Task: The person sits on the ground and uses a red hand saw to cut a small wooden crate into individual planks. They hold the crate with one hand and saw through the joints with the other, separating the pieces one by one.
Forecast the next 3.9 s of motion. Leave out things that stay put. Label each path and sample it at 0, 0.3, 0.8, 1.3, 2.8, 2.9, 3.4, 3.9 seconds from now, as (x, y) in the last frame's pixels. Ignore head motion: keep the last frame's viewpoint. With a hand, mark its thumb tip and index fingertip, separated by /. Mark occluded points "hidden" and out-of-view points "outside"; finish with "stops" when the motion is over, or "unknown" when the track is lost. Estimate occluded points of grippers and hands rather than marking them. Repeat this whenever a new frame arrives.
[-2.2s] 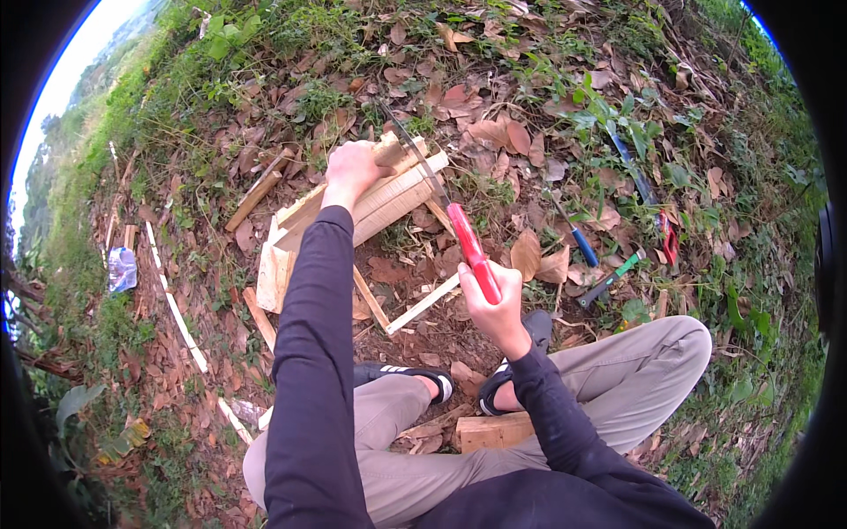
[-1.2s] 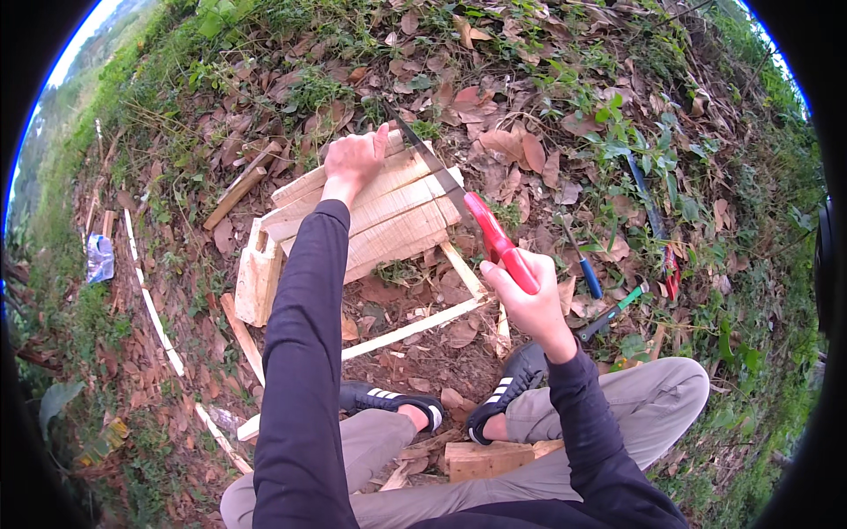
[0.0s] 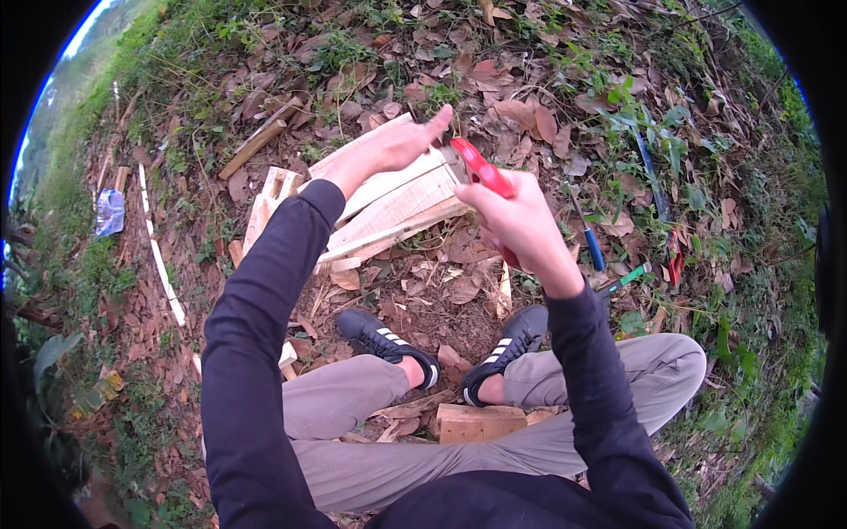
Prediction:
red-handled hand saw: (463, 159) (447, 121) (479, 216) (485, 220) (478, 230) (480, 229) (489, 224) (569, 170)
slatted wooden crate frame: (390, 198) (383, 179) (389, 181) (390, 194) stops
left hand: (448, 110)/(431, 137) (471, 215)/(435, 194) (446, 220)/(435, 197) (356, 184)/(323, 197) (432, 211)/(419, 184) (422, 186)/(403, 163) (417, 257)/(414, 247) (280, 253)/(266, 244)
right hand: (461, 188)/(479, 212) (434, 107)/(466, 123) (496, 281)/(509, 288) (505, 295)/(508, 302) (488, 296)/(494, 302) (490, 292)/(496, 300) (493, 300)/(505, 302) (565, 253)/(575, 258)

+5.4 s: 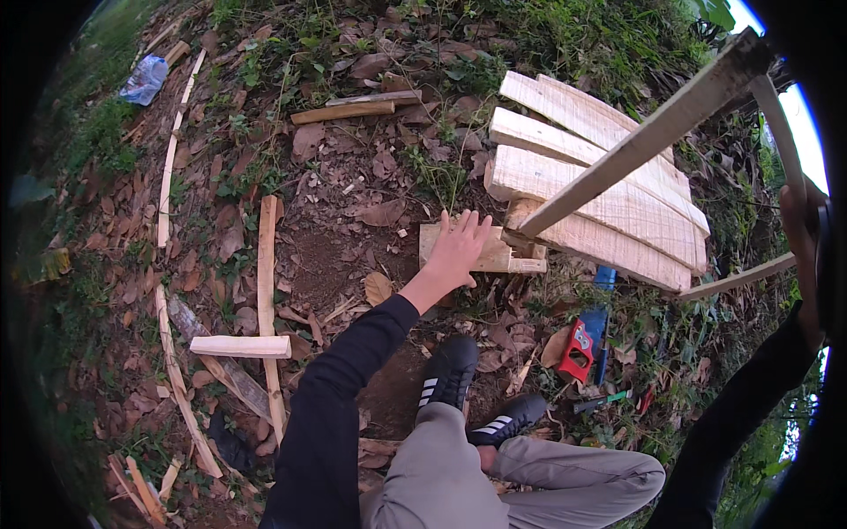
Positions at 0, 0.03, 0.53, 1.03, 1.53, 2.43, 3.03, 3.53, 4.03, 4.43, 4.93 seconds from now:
red-handled hand saw: (594, 312) (594, 312) (594, 312) (594, 312) (594, 312) (594, 312) (594, 312) (594, 312) (594, 312) (662, 335) (771, 363)
slatted wooden crate frame: (609, 185) (602, 182) (488, 250) (497, 240) (485, 256) (488, 238) stops
left hand: (470, 277)/(475, 228) (474, 275)/(480, 227) (483, 341)/(478, 335) (514, 217)/(494, 189) (515, 258)/(505, 220) (500, 228)/(501, 199) (506, 224)/(503, 194) unknown
right hand: (770, 189)/(770, 190) (766, 190)/(766, 189) (532, 313)/(551, 308) (550, 263)/(566, 259) (523, 336)/(535, 334) (498, 307)/(522, 303) (636, 373)/(639, 382) (562, 330)/(564, 336) (544, 381)/(566, 362) (560, 383)/(571, 372) (660, 391)/(649, 405)

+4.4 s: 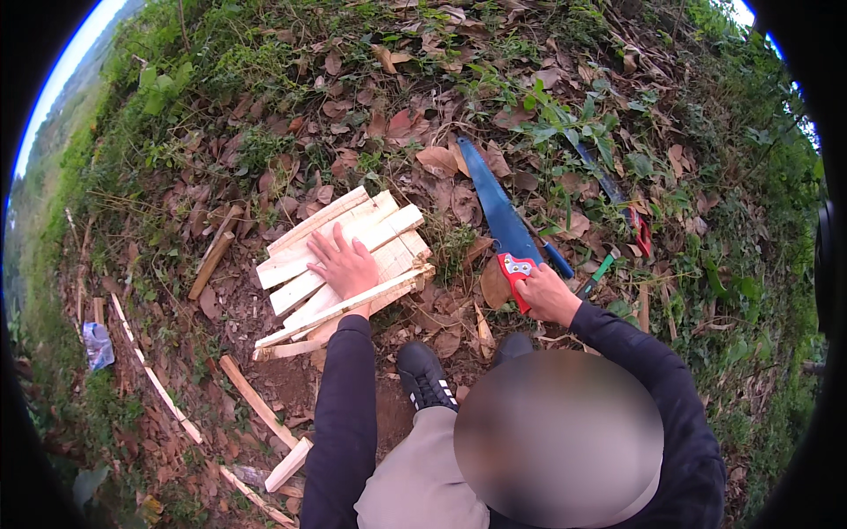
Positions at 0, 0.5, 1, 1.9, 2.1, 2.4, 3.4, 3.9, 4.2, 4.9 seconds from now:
red-handled hand saw: (506, 227) (551, 224) (467, 267) (435, 275) (423, 262) (428, 262) (448, 273) (440, 280) (446, 289) (447, 302)
right hand: (531, 306)/(530, 290) (615, 245)/(614, 269) (527, 339)/(526, 336) (479, 335)/(479, 337) (466, 325)/(471, 330) (472, 326)/(479, 331) (512, 327)/(524, 318) (490, 330)/(492, 333) (491, 339)/(494, 343) (473, 346)/(481, 356)

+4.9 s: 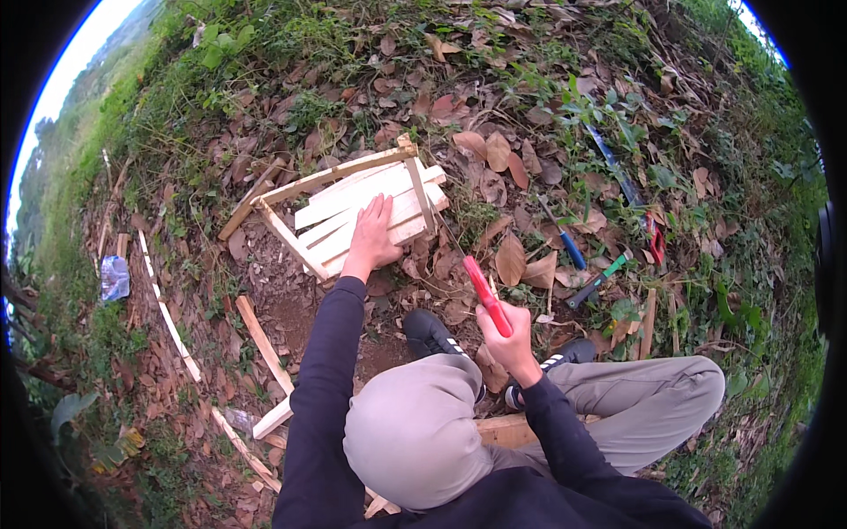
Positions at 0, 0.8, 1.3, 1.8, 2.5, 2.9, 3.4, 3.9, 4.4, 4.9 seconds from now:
red-handled hand saw: (458, 246) (454, 251) (464, 246) (459, 245) (450, 242) (451, 246) (451, 226) (466, 264) (460, 242) (462, 233)
slatted wooden crate frame: (364, 212) (367, 218) (374, 208) (374, 205) (381, 210) (377, 201) stops
left hand: (394, 245)/(388, 196) (398, 258)/(386, 208) (413, 250)/(397, 195) (401, 198)/(395, 175) (409, 201)/(405, 180) (402, 193)/(397, 172) (405, 200)/(398, 175) (406, 199)/(399, 178) (404, 196)/(397, 176) (408, 188)/(398, 171)
right hand: (478, 303)/(485, 315) (479, 324)/(494, 334) (491, 315)/(502, 323) (474, 305)/(482, 321) (454, 307)/(459, 315) (444, 326)/(454, 329) (461, 294)/(470, 306) (486, 343)/(490, 347) (480, 317)/(487, 327) (477, 301)/(485, 313)

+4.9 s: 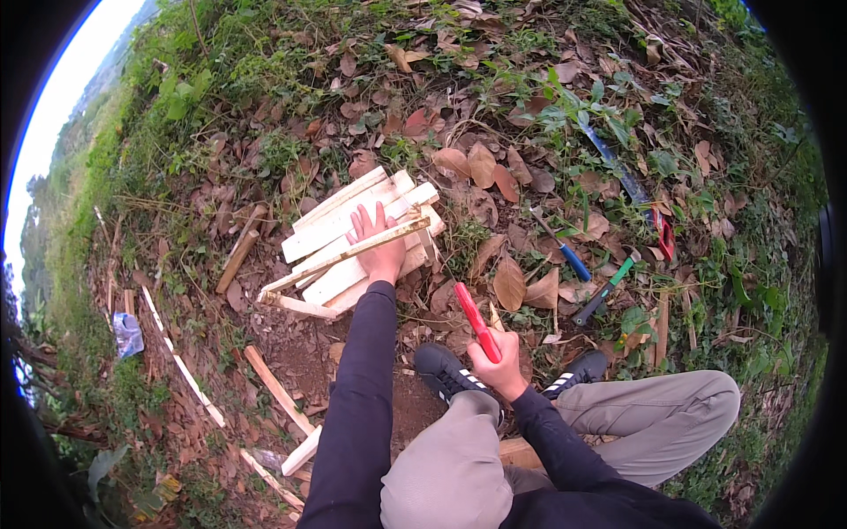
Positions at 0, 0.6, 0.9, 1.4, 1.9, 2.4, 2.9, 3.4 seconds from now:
red-handled hand saw: (450, 271) (469, 278) (476, 282) (451, 279) (444, 274) (463, 295) (520, 283) (520, 283)
right hand: (474, 342)/(484, 353) (504, 354)/(512, 363) (511, 362)/(518, 372) (472, 345)/(481, 353) (465, 344)/(472, 350) (492, 390)/(497, 392) (539, 366)/(546, 370) (532, 364)/(540, 367)

